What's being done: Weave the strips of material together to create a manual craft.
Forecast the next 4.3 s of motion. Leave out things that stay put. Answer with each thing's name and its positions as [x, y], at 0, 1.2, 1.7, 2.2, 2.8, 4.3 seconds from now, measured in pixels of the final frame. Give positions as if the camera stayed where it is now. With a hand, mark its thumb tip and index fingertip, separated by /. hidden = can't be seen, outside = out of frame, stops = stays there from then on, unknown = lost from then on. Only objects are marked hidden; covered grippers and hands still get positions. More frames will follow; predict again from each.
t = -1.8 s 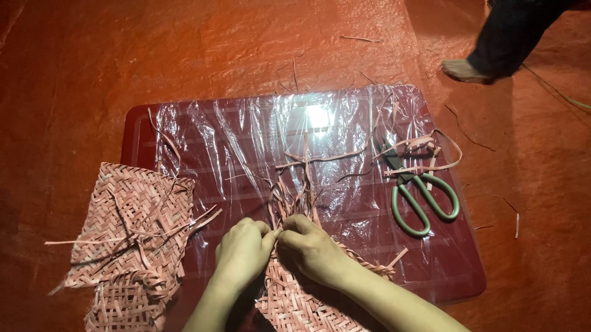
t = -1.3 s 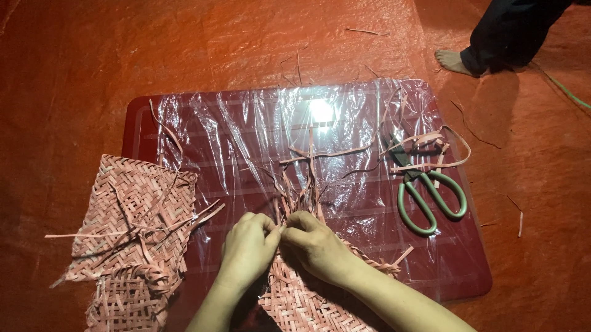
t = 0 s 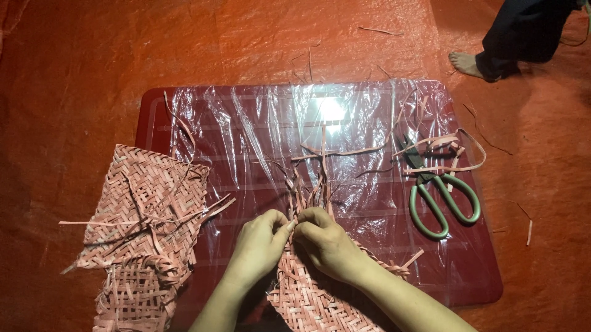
left hand: [291, 223]/[288, 232] [292, 223]/[299, 226] [289, 244]/[287, 254] [281, 243]/[287, 240] [256, 276]/[261, 244] [300, 233]/[300, 239]
right hand: [295, 240]/[294, 233] [295, 243]/[296, 235] [299, 239]/[296, 232] [302, 232]/[303, 224] [305, 225]/[307, 218] [306, 235]/[305, 220]

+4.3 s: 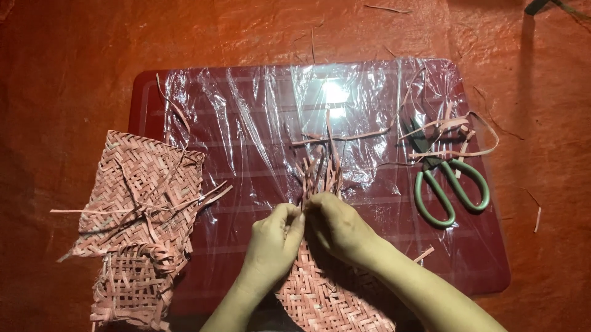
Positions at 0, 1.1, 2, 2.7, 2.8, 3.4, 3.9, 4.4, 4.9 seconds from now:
left hand: [303, 218]/[303, 223] [290, 222]/[287, 220] [294, 230]/[306, 226] [294, 233]/[306, 231] [294, 233]/[306, 232] [289, 239]/[307, 232] [292, 238]/[308, 234] stops
right hand: [308, 220]/[307, 205] [314, 239]/[323, 214] [319, 230]/[321, 222] [331, 227]/[330, 219] [332, 225]/[330, 219] [345, 227]/[348, 222] [330, 237]/[338, 225] [321, 247]/[335, 222] [321, 243]/[333, 224]

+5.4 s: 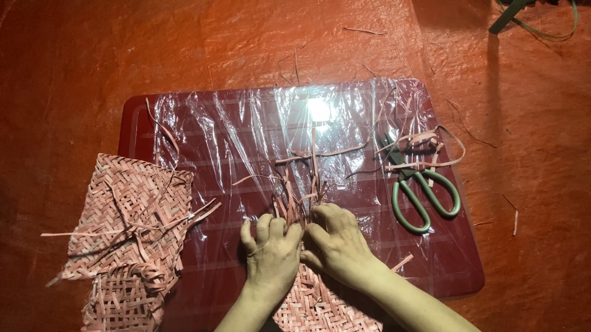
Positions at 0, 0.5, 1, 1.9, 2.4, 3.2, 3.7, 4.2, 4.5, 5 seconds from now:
left hand: [290, 238]/[294, 237] [296, 238]/[294, 233] [290, 251]/[293, 236] [278, 243]/[272, 241] [269, 244]/[258, 242] [281, 250]/[284, 256] [282, 252]/[284, 257] [284, 256]/[287, 256] [286, 255]/[288, 258] [293, 249]/[285, 259]
right hand: [301, 257]/[309, 229] [309, 244]/[303, 237] [299, 239]/[300, 235] [288, 240]/[275, 226] [287, 240]/[282, 233] [289, 250]/[294, 245] [294, 249]/[297, 247] [299, 253]/[304, 255] [299, 249]/[294, 245] [290, 249]/[294, 244]

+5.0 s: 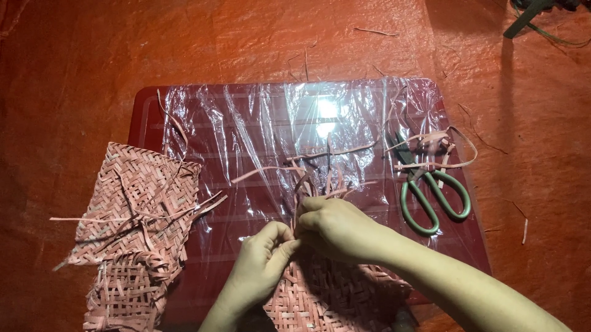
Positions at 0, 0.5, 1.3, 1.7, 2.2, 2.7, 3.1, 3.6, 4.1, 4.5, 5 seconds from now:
left hand: [299, 241]/[291, 251] [289, 237]/[282, 248] [296, 234]/[296, 221] [302, 241]/[297, 229] [296, 241]/[302, 227] [291, 240]/[299, 233] [294, 239]/[299, 237] [287, 244]/[299, 234] [303, 244]/[298, 233] [302, 243]/[297, 239] [295, 239]/[290, 235]
right hand: [297, 242]/[301, 237] [329, 248]/[323, 231] [294, 259]/[306, 218] [294, 259]/[307, 222] [302, 251]/[319, 226] [301, 258]/[321, 225] [301, 259]/[322, 232] [309, 271]/[325, 239] [310, 236]/[302, 243] [311, 241]/[311, 226] [299, 241]/[296, 232]

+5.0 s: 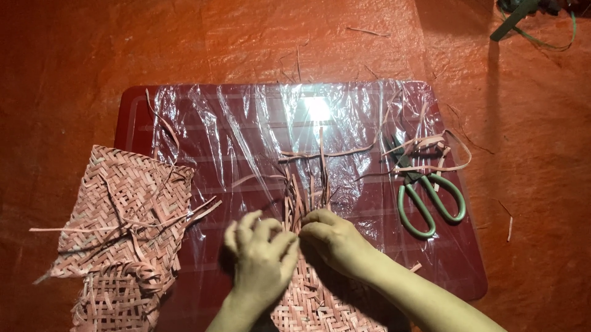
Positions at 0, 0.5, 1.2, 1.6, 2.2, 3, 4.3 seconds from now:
left hand: [298, 243]/[292, 239] [286, 235]/[279, 238] [293, 232]/[280, 237] [286, 236]/[279, 243] [286, 238]/[279, 243] [293, 236]/[282, 232] [300, 241]/[288, 238]
right hand: [301, 244]/[298, 235] [304, 238]/[299, 232] [305, 238]/[301, 233] [304, 240]/[299, 235] [301, 238]/[304, 235] [302, 242]/[300, 231] [310, 234]/[311, 230]

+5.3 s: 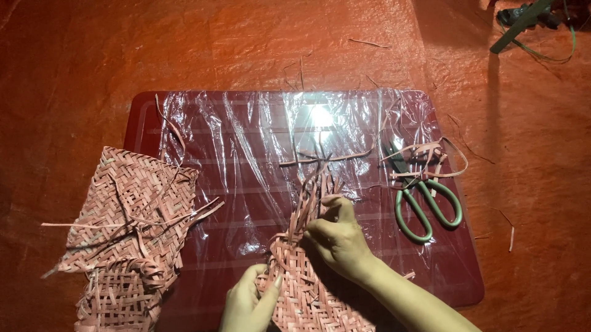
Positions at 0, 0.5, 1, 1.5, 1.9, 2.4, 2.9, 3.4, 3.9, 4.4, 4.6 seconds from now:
pink woven piece with loose strip ends: [311, 286] [315, 289] [319, 288] [321, 289] [324, 289] [326, 288] stops
left hand: [280, 280]/[273, 268] [311, 258]/[294, 237] [300, 257]/[301, 250] [302, 253]/[299, 256] [309, 272]/[299, 251] [310, 273]/[297, 244] [312, 273]/[300, 252] [312, 274]/[301, 253] [312, 273]/[301, 263] [313, 271]/[306, 259] [313, 274]/[311, 265]
right hand: [304, 238]/[307, 230] [311, 244]/[307, 236] [321, 249]/[312, 241] [306, 247]/[303, 242] [304, 245]/[309, 244] [315, 244]/[326, 238] [317, 245]/[323, 238] [312, 243]/[322, 241] [316, 245]/[323, 240] [316, 251]/[313, 249] [316, 251]/[316, 249]

